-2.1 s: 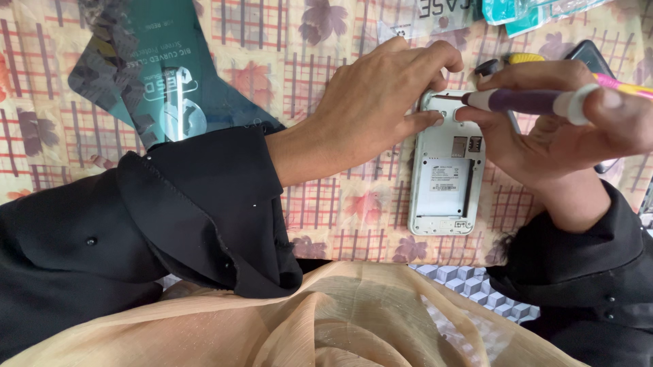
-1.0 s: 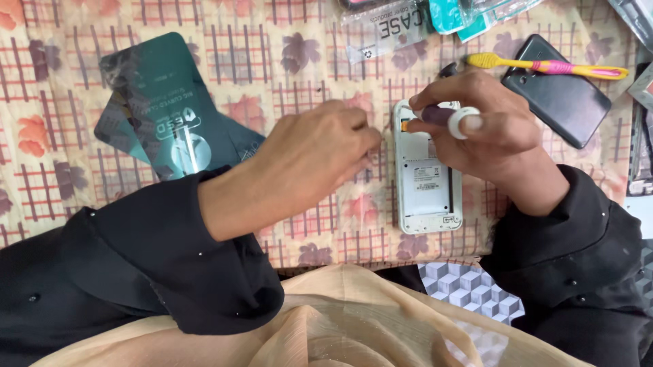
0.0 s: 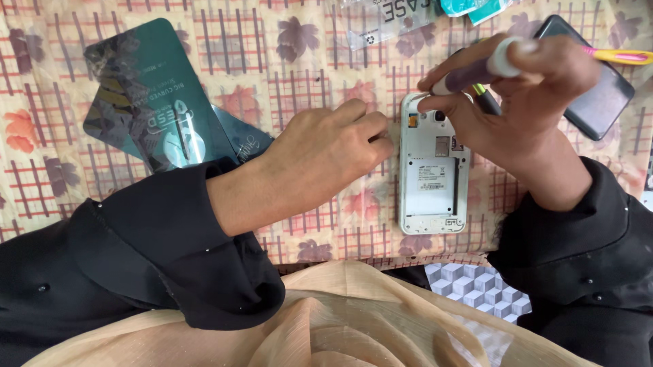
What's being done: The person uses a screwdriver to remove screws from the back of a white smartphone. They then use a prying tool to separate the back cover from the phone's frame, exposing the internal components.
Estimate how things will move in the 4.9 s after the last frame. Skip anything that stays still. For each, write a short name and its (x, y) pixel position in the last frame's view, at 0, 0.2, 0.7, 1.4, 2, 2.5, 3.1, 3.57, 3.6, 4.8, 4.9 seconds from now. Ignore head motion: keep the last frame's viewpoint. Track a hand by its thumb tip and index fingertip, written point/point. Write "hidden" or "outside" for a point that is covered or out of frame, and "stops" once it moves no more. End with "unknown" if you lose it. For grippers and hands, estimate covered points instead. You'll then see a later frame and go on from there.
purple and white screwdriver: (471, 74) (484, 50) (477, 59) (459, 83) (484, 64) (474, 68) (471, 83) (488, 62) (485, 67) (470, 70) (474, 74)
white smartphone: (435, 163) (435, 163) (435, 163) (424, 158) (423, 159) (423, 157) stops
left hand: (354, 150)/(373, 146) (353, 150)/(375, 145) (409, 242)/(424, 172) (393, 205)/(398, 190) (392, 207)/(400, 193) (392, 208)/(399, 190) (401, 230)/(412, 203) (403, 234)/(409, 203) (403, 235)/(409, 204) (398, 229)/(409, 202) (392, 225)/(410, 202)
right hand: (432, 82)/(502, 55) (424, 92)/(517, 24) (432, 87)/(514, 42) (440, 93)/(490, 50) (436, 88)/(508, 33) (438, 85)/(518, 24) (440, 102)/(492, 58) (450, 87)/(480, 55) (451, 86)/(480, 54) (438, 84)/(462, 44) (435, 96)/(462, 49)

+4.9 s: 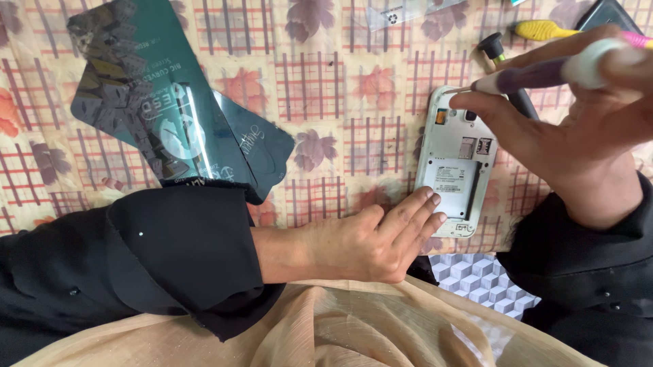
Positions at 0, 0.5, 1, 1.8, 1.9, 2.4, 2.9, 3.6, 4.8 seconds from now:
purple and white screwdriver: (534, 75) (539, 69) (545, 61) (564, 81) (566, 75) (566, 73) (556, 78) (524, 91) (524, 84)
white smartphone: (458, 162) (459, 163) (458, 166) (473, 177) (479, 176) (482, 174) (489, 184) stops
left hand: (411, 232)/(433, 209) (411, 231)/(434, 209) (412, 232)/(434, 211) (417, 207)/(425, 192) (419, 213)/(427, 191) (433, 216)/(438, 187) (426, 95)/(430, 82) (440, 101)/(432, 95) (423, 100)/(422, 80)
right hand: (479, 97)/(526, 45) (479, 86)/(525, 46) (478, 101)/(567, 36) (507, 95)/(639, 52) (516, 92)/(652, 51) (537, 84)/outside (511, 97)/(642, 52) (507, 111)/(584, 66) (489, 114)/(584, 55)

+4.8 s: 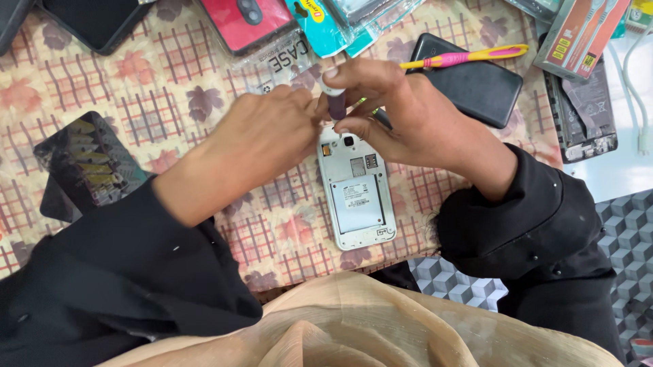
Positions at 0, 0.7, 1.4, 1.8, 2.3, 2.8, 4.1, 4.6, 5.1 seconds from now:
purple and white screwdriver: (337, 102) outside (364, 122) (355, 128) (439, 73) (407, 55) (395, 51) stops
green and black screwdriver: (382, 116) (382, 116) (382, 116) (382, 116) (382, 116) (382, 116) (452, 92) (476, 132) (467, 242)
white smartphone: (356, 183) (356, 183) (366, 172) stops
left hand: (312, 131)/(305, 117) (270, 158)/(280, 146) (346, 248)/(377, 236) (345, 251)/(379, 237) (342, 251)/(373, 235) (355, 261)/(375, 235) (301, 159)/(296, 152) (331, 163)/(324, 160) (362, 212)/(365, 208)
right hand: (339, 128)/(343, 77) (435, 44)/outside (359, 134)/(340, 109) (365, 175)/(335, 116) (401, 96)/(406, 65) (425, 62)/(415, 41) (459, 99)/(533, 57) (477, 133)/(584, 110) (463, 233)/(579, 270)

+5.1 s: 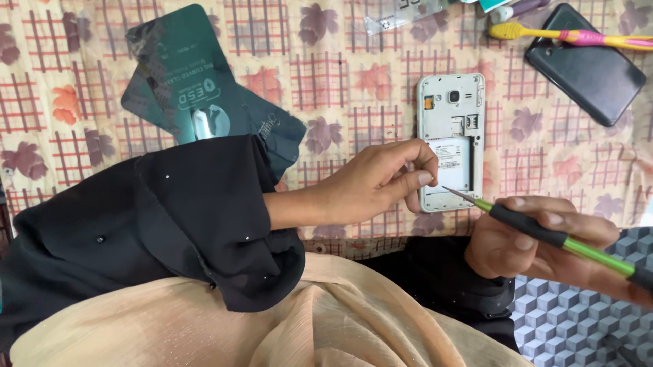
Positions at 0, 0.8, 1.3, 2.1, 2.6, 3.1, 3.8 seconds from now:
purple and white screwdriver: (525, 5) (525, 5) (517, 11) (576, 179) (637, 115) (615, 78) (564, 141)
green and black screwdriver: (546, 233) (509, 92) stops
left hand: (431, 181)/(432, 178) (427, 187)/(423, 185) (425, 178)/(423, 176) (426, 172)/(426, 170) (430, 158)/(428, 155) (406, 113)/(406, 112) (413, 122)/(412, 118)
right hand: (537, 224)/outside (504, 96)/(527, 56) (561, 36)/(564, 26) (552, 177)/outside (619, 118)/outside (583, 92)/(611, 69) (535, 138)/outside

